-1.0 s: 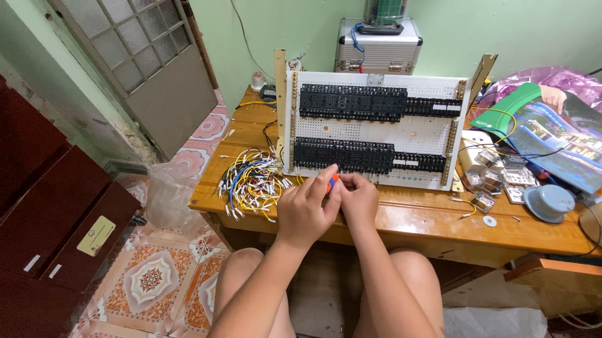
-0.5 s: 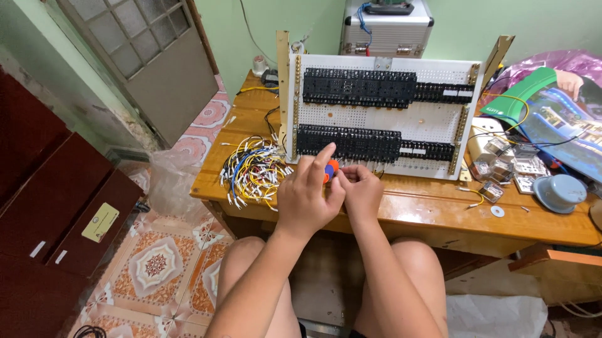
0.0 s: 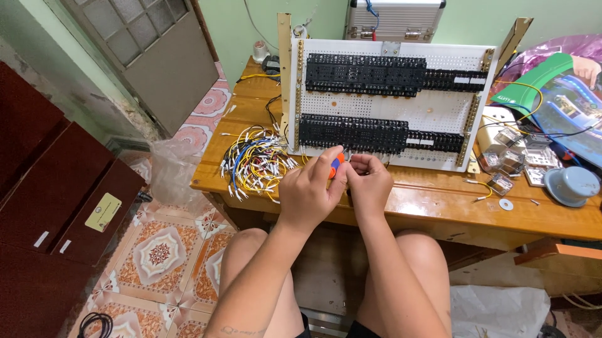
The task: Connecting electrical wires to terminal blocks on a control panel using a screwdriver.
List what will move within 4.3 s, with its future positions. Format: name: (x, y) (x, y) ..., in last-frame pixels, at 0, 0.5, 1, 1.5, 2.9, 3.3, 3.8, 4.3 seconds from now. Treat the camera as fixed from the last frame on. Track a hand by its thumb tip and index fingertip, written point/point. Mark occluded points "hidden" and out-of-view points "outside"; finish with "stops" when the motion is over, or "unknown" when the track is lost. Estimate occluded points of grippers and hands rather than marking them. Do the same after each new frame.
left hand: (347, 166)/(342, 146) (338, 163)/(330, 152) (336, 161)/(330, 153) (339, 160)/(331, 154) (354, 182)/(361, 157) (356, 183)/(360, 163) (347, 177)/(357, 163) (346, 180)/(358, 161)

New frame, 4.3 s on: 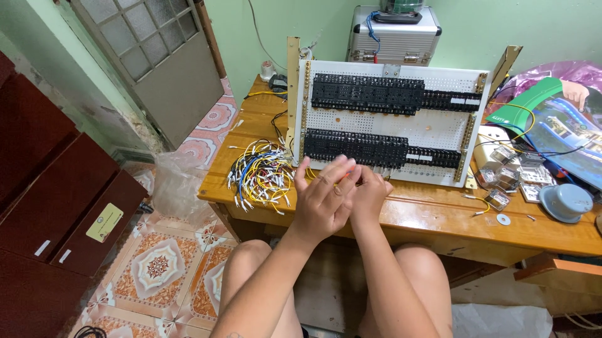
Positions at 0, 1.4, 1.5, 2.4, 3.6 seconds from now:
right hand: (349, 173)/(350, 176) (350, 170)/(350, 171) (349, 173)/(351, 173) (349, 169)/(349, 171) (370, 176)/(386, 157)

